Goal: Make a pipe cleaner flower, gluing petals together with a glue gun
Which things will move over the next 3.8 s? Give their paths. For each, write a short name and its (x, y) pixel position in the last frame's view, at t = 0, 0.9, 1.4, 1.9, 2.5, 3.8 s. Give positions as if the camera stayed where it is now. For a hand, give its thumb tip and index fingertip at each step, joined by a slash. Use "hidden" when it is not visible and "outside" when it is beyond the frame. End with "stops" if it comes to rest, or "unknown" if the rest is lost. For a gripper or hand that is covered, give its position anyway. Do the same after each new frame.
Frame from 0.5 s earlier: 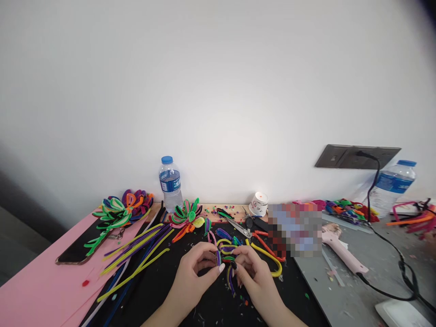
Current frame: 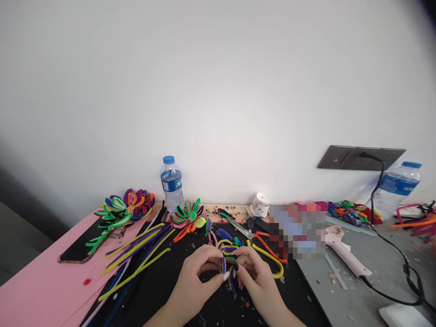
left hand: (220, 272)/(223, 260) (218, 280)/(219, 250) stops
right hand: (233, 260)/(230, 255) (227, 275)/(223, 268) (228, 275)/(223, 266) (228, 274)/(223, 265) (228, 273)/(223, 267) (229, 271)/(228, 262)

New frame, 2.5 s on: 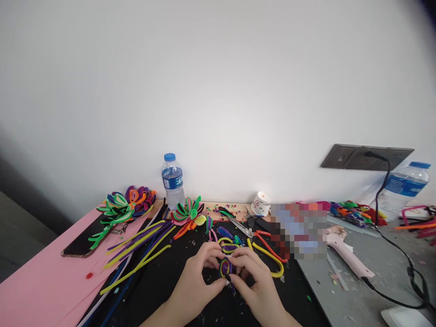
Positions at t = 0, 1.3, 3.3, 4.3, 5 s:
multicolored pipe cleaner coil: (226, 268) (229, 267) (208, 252) stops
yellow pipe cleaner: (136, 268) (136, 268) (165, 254) (220, 256) (216, 251)
left hand: (218, 278)/(220, 248) (219, 276)/(221, 249) (152, 253)/(153, 259) (206, 231)/(217, 244) (202, 232)/(212, 235)
right hand: (228, 271)/(223, 265) (229, 270)/(228, 260) (239, 258)/(230, 246) (228, 267)/(234, 289) (233, 261)/(239, 284)

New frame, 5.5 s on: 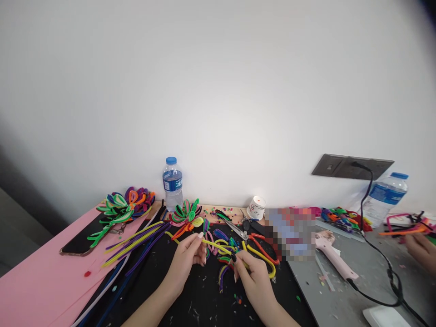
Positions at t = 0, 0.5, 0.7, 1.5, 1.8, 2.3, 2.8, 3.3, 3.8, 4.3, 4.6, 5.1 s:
yellow pipe cleaner: (215, 244) (222, 234) (215, 243) (219, 240) (216, 234) (231, 245) (239, 253) (236, 259) (240, 257) (243, 254) stops
left hand: (200, 232)/(202, 245) (194, 229)/(198, 240) (195, 229)/(196, 240) (189, 228)/(191, 241) (190, 227)/(190, 242) (208, 242)/(198, 256) (219, 269)/(218, 253) (222, 285)/(220, 281) (221, 283)/(216, 285) (218, 255)/(218, 273) (219, 258)/(219, 280) (219, 260)/(218, 280)
right hand: (232, 255)/(233, 273) (233, 251)/(236, 267) (230, 257)/(233, 273) (241, 241)/(239, 255) (233, 245)/(233, 237) (226, 237)/(219, 243) (224, 246)/(223, 260) (218, 260)/(221, 278) (218, 260)/(223, 279) (222, 253)/(226, 267) (221, 254)/(226, 269) (222, 255)/(226, 273)

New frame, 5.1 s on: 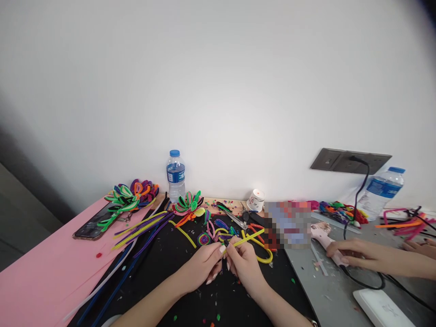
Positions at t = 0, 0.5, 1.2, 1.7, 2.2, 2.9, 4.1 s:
yellow pipe cleaner: (244, 240) (244, 241) (245, 242) (243, 243) (239, 255) (239, 237) (240, 237)
left hand: (219, 243)/(219, 261) (219, 243)/(217, 258) (216, 237)/(216, 253) (221, 243)/(217, 254) (213, 230)/(209, 245) (219, 247)/(219, 247) (217, 244)/(217, 248)
right hand: (222, 239)/(226, 254) (222, 239)/(225, 257) (225, 236)/(229, 253) (224, 238)/(227, 251) (221, 244)/(220, 252) (228, 231)/(227, 239) (228, 231)/(229, 242)

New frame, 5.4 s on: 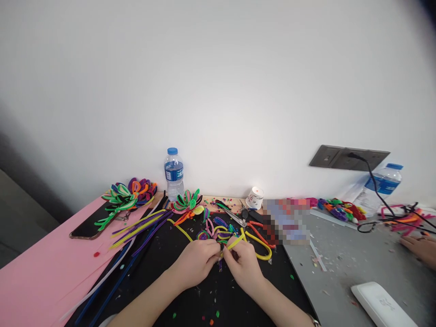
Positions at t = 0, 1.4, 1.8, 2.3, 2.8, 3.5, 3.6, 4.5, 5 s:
yellow pipe cleaner: (234, 243) (238, 235) (233, 232) (224, 218) (227, 217) (238, 235) (238, 236) (242, 238) (239, 245)
pink glue gun: hidden (363, 253) (363, 253) (356, 249) (352, 247) (336, 252) stops
left hand: (214, 251)/(214, 262) (216, 235)/(217, 237) (211, 229)/(212, 232) (209, 226)/(211, 224) (213, 231)/(210, 227) (225, 254)/(222, 240) (226, 256)/(223, 242) (214, 231)/(217, 232) (223, 254)/(218, 258)
right hand: (221, 245)/(229, 259) (226, 229)/(222, 247) (229, 230)/(227, 239) unknown

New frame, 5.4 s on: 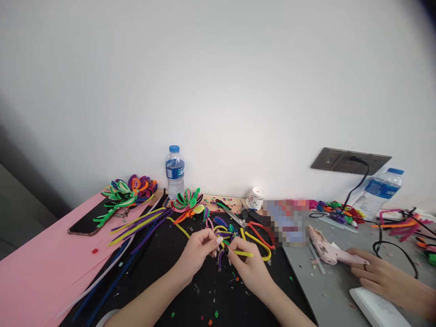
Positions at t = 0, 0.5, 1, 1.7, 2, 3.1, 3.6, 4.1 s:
yellow pipe cleaner: (236, 252) (237, 248) (237, 251) (239, 244) (237, 246) (240, 241) (240, 242) (239, 245)
left hand: (219, 235)/(213, 245) (217, 250)/(221, 243) (219, 240)/(221, 234) (220, 245)/(222, 245) (221, 252)/(218, 254) (221, 245)/(219, 245) (221, 239)/(219, 244) (227, 264)/(219, 265)
right hand: (224, 246)/(229, 259) (227, 246)/(231, 255) (223, 248)/(230, 258) (229, 241)/(232, 250) (229, 244)/(231, 251) (230, 238)/(233, 248) (231, 239)/(229, 245) (233, 240)/(237, 253)

